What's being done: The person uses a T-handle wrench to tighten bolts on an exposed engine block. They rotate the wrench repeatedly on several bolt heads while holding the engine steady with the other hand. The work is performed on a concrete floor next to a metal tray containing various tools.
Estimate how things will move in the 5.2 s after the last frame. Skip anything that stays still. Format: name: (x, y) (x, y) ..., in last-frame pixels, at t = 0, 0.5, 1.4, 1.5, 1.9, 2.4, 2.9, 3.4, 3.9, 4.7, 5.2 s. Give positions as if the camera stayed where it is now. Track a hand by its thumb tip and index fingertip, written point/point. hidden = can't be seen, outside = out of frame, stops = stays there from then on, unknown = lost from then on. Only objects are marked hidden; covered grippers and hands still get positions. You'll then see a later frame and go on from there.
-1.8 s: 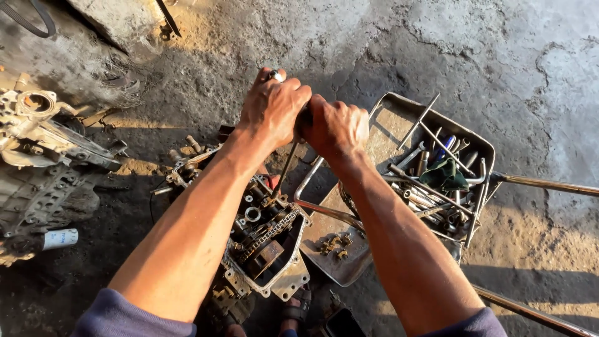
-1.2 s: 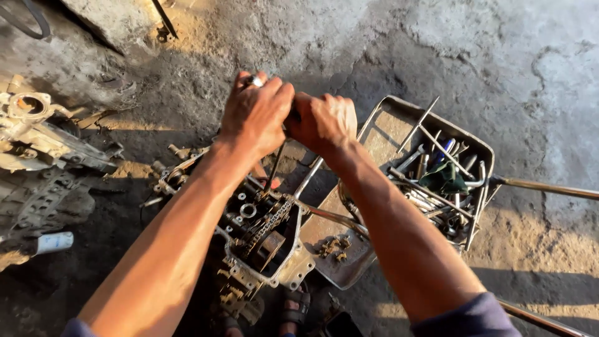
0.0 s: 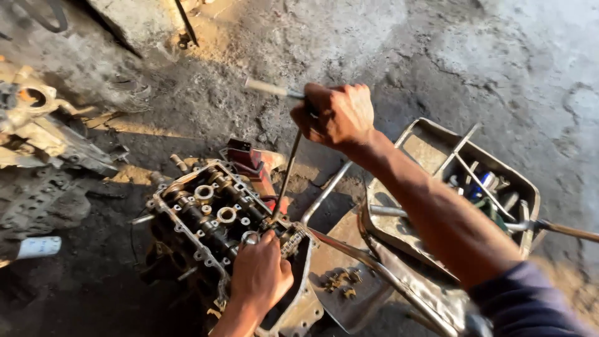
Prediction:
dark steel T-handle wrench: (296, 146) (308, 151) (306, 142) (314, 138) (302, 138) (285, 160) (306, 151) (301, 150) (301, 158) (297, 169) (300, 164)
left hand: (277, 265)/(274, 266) (278, 274)/(274, 255) (288, 257)/(278, 233) (287, 258)/(279, 238) (284, 264)/(272, 243) (283, 230)/(258, 221) (274, 233)/(270, 224) stops
right hand: (304, 108)/(313, 120) (320, 82)/(310, 109) (307, 86)/(306, 86) (308, 98)/(291, 94) (337, 77)/(309, 79) (295, 80)/(281, 59) (295, 96)/(302, 105) (292, 95)/(281, 95) (318, 91)/(316, 95) (285, 124)/(291, 114) (297, 105)/(292, 101)

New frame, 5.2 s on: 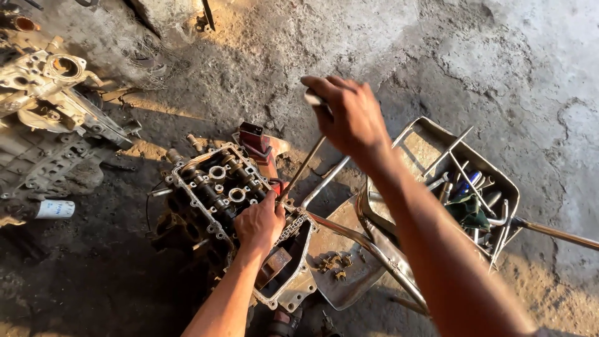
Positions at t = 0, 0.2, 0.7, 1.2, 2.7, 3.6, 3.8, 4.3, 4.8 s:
dark steel T-handle wrench: (315, 148) (320, 140) (317, 140) (316, 135) (325, 149) (394, 201) stops
left hand: (281, 209)/(275, 204) (280, 207)/(275, 203) (281, 209)/(276, 206) (280, 208)/(275, 205) (276, 214)/(265, 205) (276, 211)/(264, 200) (274, 209)/(266, 200) (275, 208)/(268, 197) (284, 212)/(272, 212)
right hand: (319, 98)/(313, 94) (360, 93)/(343, 94) (355, 89)/(340, 87) (350, 88)/(324, 93) (372, 95)/(343, 108) (393, 183)/(400, 198) (384, 195)/(397, 190) (290, 197)/(285, 187) (334, 271)/(339, 270)

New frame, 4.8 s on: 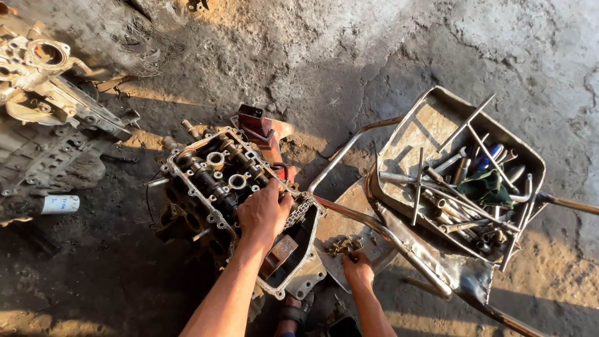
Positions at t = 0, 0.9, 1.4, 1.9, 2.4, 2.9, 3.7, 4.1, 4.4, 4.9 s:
dark steel T-handle wrench: (414, 182) (414, 182) (414, 182) (414, 182) (414, 182) (414, 182) (414, 182) (414, 182) (414, 182) (433, 183)
left hand: (289, 197)/(277, 197) (283, 192)/(275, 187) (283, 190)/(280, 185) (280, 195)/(278, 188) (285, 180)/(285, 181) (304, 204)/(284, 186) (304, 213)/(297, 201) (307, 216)/(296, 201) stops
right hand: (346, 256)/(350, 254) (260, 123)/(260, 99) (245, 117)/(244, 110) (243, 115)/(245, 119) (246, 120)/(243, 112) (254, 122)/(255, 107) (314, 157)/(309, 158) (345, 228)/(337, 228) (442, 204)/(439, 196) (440, 201)/(439, 194)

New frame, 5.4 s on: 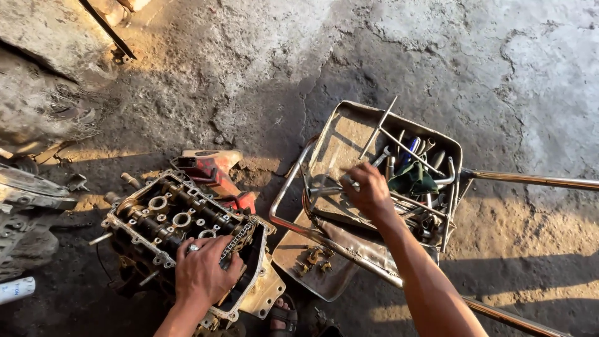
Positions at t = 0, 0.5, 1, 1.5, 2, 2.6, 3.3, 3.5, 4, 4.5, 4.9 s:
dark steel T-handle wrench: (344, 187) (301, 188) stops
long silver T-handle wrench: (401, 146) (387, 131) (293, 150) (262, 166) (262, 150) (263, 159) (263, 159) (266, 161) (281, 135) (246, 127) (257, 136)
left hand: (237, 255)/(231, 236) (239, 250)/(227, 237) (225, 239)/(217, 217) (235, 201)/(242, 197) (229, 181)/(231, 172) (240, 128)/(233, 117) (263, 123)/(230, 125) (266, 119)/(241, 123) (255, 131)/(243, 140) (255, 135)/(240, 138) (253, 137)/(256, 146)
right hand: (347, 179)/(346, 166) (372, 118)/(377, 131) (288, 56)/(284, 83) (259, 84)/(257, 107) (265, 105)/(276, 121) (267, 108)/(286, 114) (287, 116)/(305, 120) (277, 116)/(292, 117) (267, 109)/(262, 112) (200, 112)/(207, 123) (267, 107)/(252, 118)

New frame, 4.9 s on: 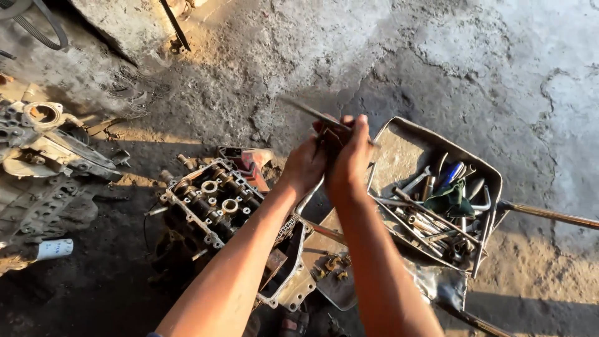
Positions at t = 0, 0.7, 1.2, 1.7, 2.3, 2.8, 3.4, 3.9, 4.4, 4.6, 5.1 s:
long silver T-handle wrench: (321, 138) (332, 135) (332, 142) (322, 130) (328, 138) (321, 134) (318, 125) (316, 126) (316, 129) (324, 137) (324, 152)
left hand: (331, 137)/(327, 146) (337, 151)/(333, 154) (336, 153)/(331, 161) (332, 154)/(329, 159) (337, 157)/(330, 163) (332, 150)/(326, 158) (324, 145)/(318, 156) (324, 145)/(318, 154) (321, 151)/(317, 159) (327, 157)/(322, 166) (313, 184)/(313, 183)
right hand: (353, 113)/(334, 121) (320, 102)/(314, 110) (309, 93)/(322, 131) (315, 96)/(343, 142) (308, 89)/(330, 134) (298, 96)/(317, 128) (314, 93)/(329, 137) (321, 100)/(329, 141) (323, 90)/(328, 136) (311, 94)/(334, 129) (318, 121)/(330, 120)

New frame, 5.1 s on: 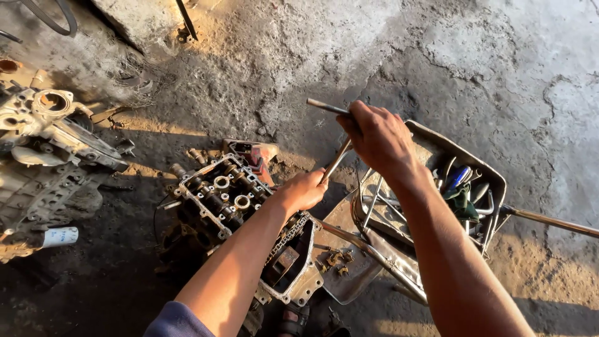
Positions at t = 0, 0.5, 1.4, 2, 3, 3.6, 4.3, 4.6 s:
long silver T-handle wrench: (341, 153) (326, 159) (316, 186) (315, 191) (331, 185) (332, 188) (328, 179) (319, 168)
left hand: (327, 182)/(325, 181) (302, 205)/(300, 206) (297, 148)/(308, 141) (304, 147)/(312, 151) (326, 206)/(329, 200) (330, 197)/(320, 202) (327, 187)/(323, 197) (320, 181)/(316, 182)
right hand: (340, 122)/(352, 121) (311, 128)/(334, 144) (319, 166)/(346, 178) (323, 169)/(346, 171) (307, 162)/(308, 150) (310, 151)/(310, 161) (315, 142)/(340, 170) (328, 145)/(353, 181)

